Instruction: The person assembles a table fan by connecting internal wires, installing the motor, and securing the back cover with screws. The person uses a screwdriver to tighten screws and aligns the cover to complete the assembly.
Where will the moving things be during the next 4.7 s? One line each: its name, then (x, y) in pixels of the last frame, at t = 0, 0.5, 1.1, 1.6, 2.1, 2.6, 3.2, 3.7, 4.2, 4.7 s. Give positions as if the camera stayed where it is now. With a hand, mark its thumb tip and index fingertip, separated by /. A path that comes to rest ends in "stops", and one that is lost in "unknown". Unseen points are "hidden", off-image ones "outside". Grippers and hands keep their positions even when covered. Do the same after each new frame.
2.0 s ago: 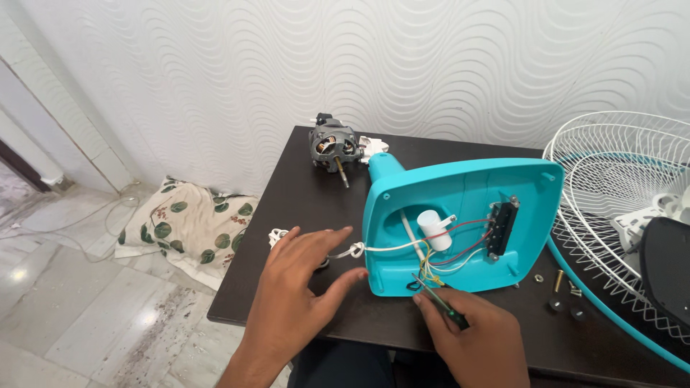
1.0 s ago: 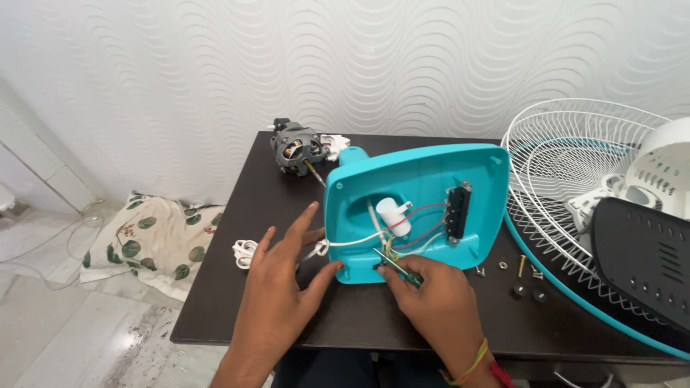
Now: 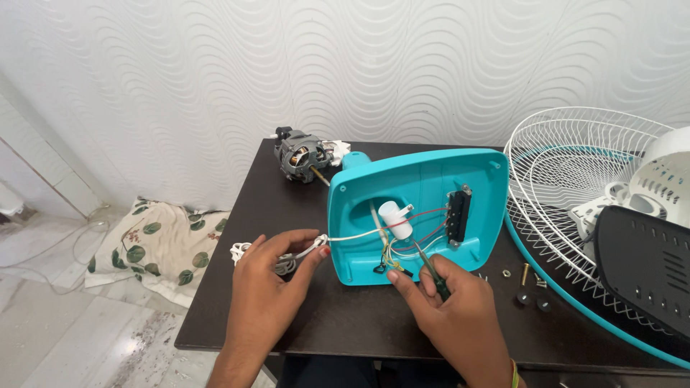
green-handled screwdriver: (433, 273) (438, 272) (481, 250) (688, 274) outside outside outside outside outside outside
black vented base cover: (650, 267) (650, 267) (650, 267) (650, 267) (650, 267) (650, 267) outside outside outside outside
left hand: (323, 250)/(314, 238) (321, 250)/(312, 227) (372, 249)/(333, 197) (511, 258)/(522, 201) (576, 265)/(588, 223) (586, 261)/(622, 235) (588, 263)/(633, 235) (573, 260)/(612, 242) (575, 248)/(615, 231) (546, 221)/(565, 190)
right hand: (393, 278)/(424, 299) (395, 278)/(431, 299) (433, 266)/(455, 254) (601, 267)/(657, 300) outside outside outside outside outside outside

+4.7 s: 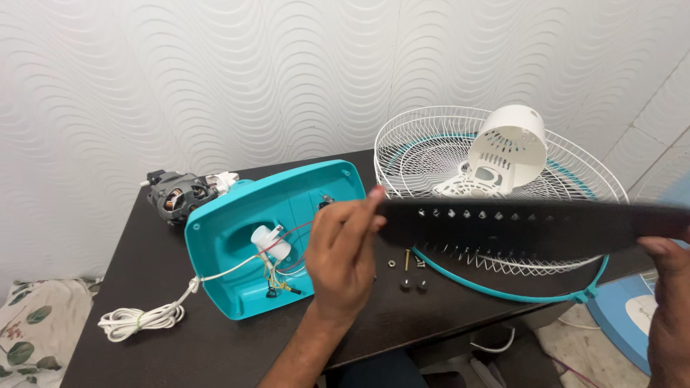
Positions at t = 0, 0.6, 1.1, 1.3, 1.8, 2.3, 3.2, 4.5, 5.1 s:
green-handled screwdriver: (620, 260) (515, 239) (456, 288) (448, 286) (423, 259) (392, 221) (435, 233) (434, 221) (409, 227)
black vented base cover: (512, 226) (331, 262) (291, 326) (287, 324) (270, 292) (262, 253) (225, 254) (265, 276) (266, 250)
left hand: (380, 217)/(377, 189) (254, 244)/(247, 220) (217, 352)/(203, 328) (217, 358)/(206, 333) (208, 337)/(200, 318) (205, 302)/(195, 288) (216, 328)/(218, 303) (207, 323)/(213, 305) (222, 310)/(200, 291)
right hand: (654, 241)/(638, 233) (471, 228)/(485, 204) (424, 276)/(434, 255) (419, 278)/(430, 253) (394, 259)/(405, 234) (369, 220)/(376, 200) (389, 216)/(404, 189) (387, 222)/(386, 206) (373, 226)/(383, 209)

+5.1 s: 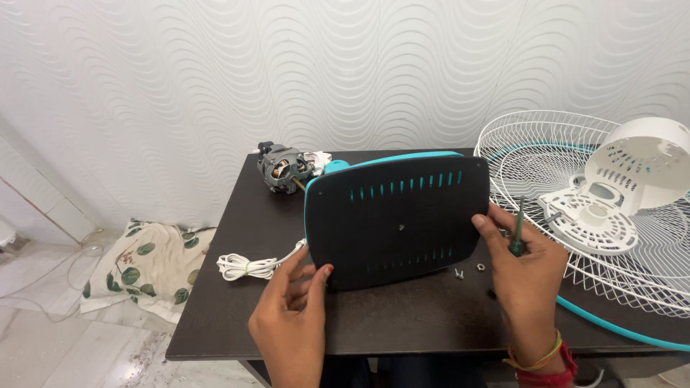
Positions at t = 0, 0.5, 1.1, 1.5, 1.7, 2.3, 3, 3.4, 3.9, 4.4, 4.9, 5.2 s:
green-handled screwdriver: (519, 228) (493, 224) (489, 223) (492, 225) (491, 224) (490, 224) (504, 227) (517, 250) (570, 299) (533, 299) (518, 246) (499, 224)
black vented base cover: (399, 223) (390, 228) (391, 226) (391, 224) (389, 223) (387, 225) (400, 222) (363, 234) (447, 295) (431, 284) (400, 231) (395, 210)
left hand: (325, 273)/(306, 252) (321, 267)/(304, 257) (322, 258)/(311, 265) (319, 260)/(308, 260) (318, 259)/(307, 260) (319, 261)/(305, 262) (328, 264)/(307, 245) (264, 227)/(235, 211) (397, 292)/(416, 254) (396, 289)/(396, 217) (301, 217)/(290, 192) (308, 190)/(299, 174)
right hand: (478, 221)/(490, 206) (466, 220)/(475, 205) (463, 220)/(474, 206) (470, 216)/(477, 203) (468, 214)/(474, 203) (467, 215)/(471, 202) (479, 214)/(486, 201) (490, 246)/(494, 229) (509, 290)/(518, 251) (492, 287)/(498, 263) (493, 235)/(487, 225) (477, 214)/(483, 208)

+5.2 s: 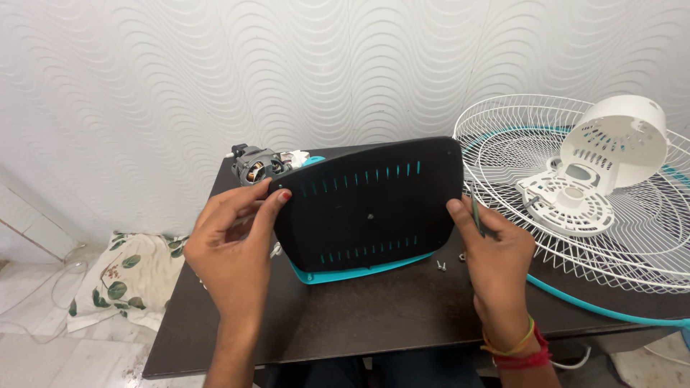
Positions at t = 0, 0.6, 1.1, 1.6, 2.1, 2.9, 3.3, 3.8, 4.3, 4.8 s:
green-handled screwdriver: (477, 216) (472, 213) (470, 222) (467, 221) (467, 219) (507, 320) (510, 359) (523, 353) (530, 344) (533, 340)
black vented base cover: (370, 209) (369, 212) (369, 222) (368, 221) (369, 220) (385, 325) (390, 339) (399, 329) stops
left hand: (277, 196)/(266, 180) (285, 193)/(272, 177) (288, 202)/(273, 185) (288, 200)/(274, 182) (291, 200)/(276, 182) (277, 351)/(262, 339) outside outside/(296, 384) (305, 383)/(299, 383) outside/(305, 381)
right hand: (453, 206)/(460, 200) (448, 206)/(454, 200) (445, 216)/(451, 212) (444, 220)/(451, 209) (444, 216)/(452, 208) (477, 318)/(484, 293) (503, 363)/(492, 340) (512, 360)/(501, 330) (517, 357)/(506, 325) (521, 354)/(510, 317)

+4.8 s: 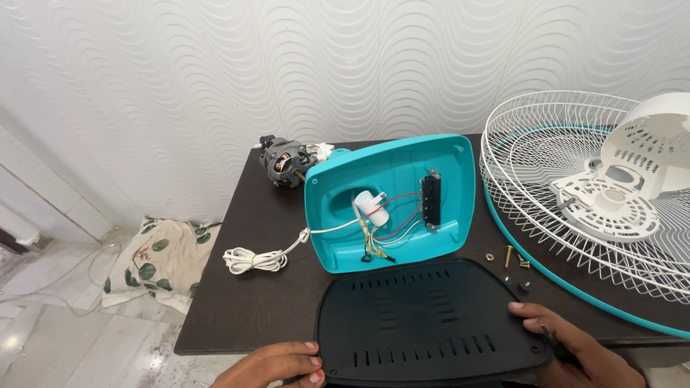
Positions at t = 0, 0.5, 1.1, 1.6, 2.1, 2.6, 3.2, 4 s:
green-handled screwdriver: (557, 345) (555, 328) (551, 319) (561, 321) (561, 301) (550, 253) (511, 194) (498, 178)
black vented base cover: (420, 320) (422, 311) (423, 313) (426, 313) (427, 300) (436, 258) (398, 217) (394, 207)
teal fan base with wiring: (391, 204) (391, 204) (392, 205) (391, 204) (390, 203) (389, 202) (386, 155) (381, 145)
left hand: (321, 378)/(323, 368) (340, 362)/(326, 355) (328, 205)/(327, 160) (308, 179)/(329, 165) (306, 179)/(326, 166) (303, 182)/(323, 164) (305, 182)/(325, 164) (334, 213)/(325, 163)
right hand: (544, 357)/(534, 320) (525, 330)/(530, 308) (522, 308)/(529, 301) (528, 307)/(536, 302) (535, 301)/(535, 279) (519, 246)/(523, 225) (471, 194)/(492, 166) (461, 180)/(480, 149)

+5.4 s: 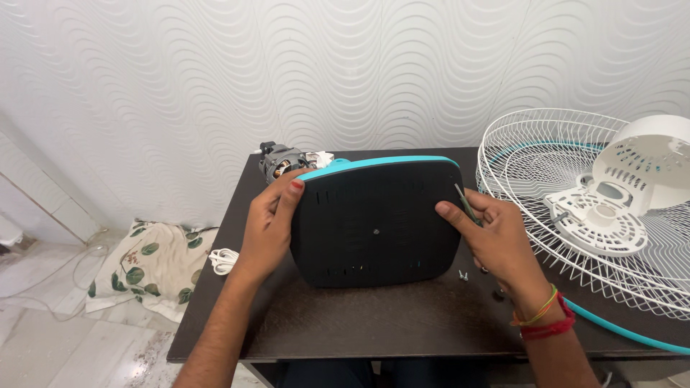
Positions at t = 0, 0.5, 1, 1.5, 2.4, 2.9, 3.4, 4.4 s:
green-handled screwdriver: (468, 207) (468, 207) (470, 200) (469, 200) (469, 200) (519, 231) (551, 303) (558, 294)
black vented base cover: (376, 226) (374, 227) (380, 225) (382, 224) (381, 224) (382, 228) (384, 230) (390, 230)
left hand: (297, 181)/(318, 172) (293, 183)/(308, 179) (315, 188)/(316, 171) (326, 282)/(312, 214) (297, 190)/(319, 170) (306, 202)/(314, 178) (310, 203)/(306, 170) (318, 214)/(323, 188)
right hand: (442, 207)/(442, 199) (440, 198)/(438, 211) (444, 196)/(436, 194) (446, 198)/(438, 204) (444, 196)/(438, 203) (482, 226)/(486, 209) (520, 304)/(530, 285) (529, 285)/(517, 300)

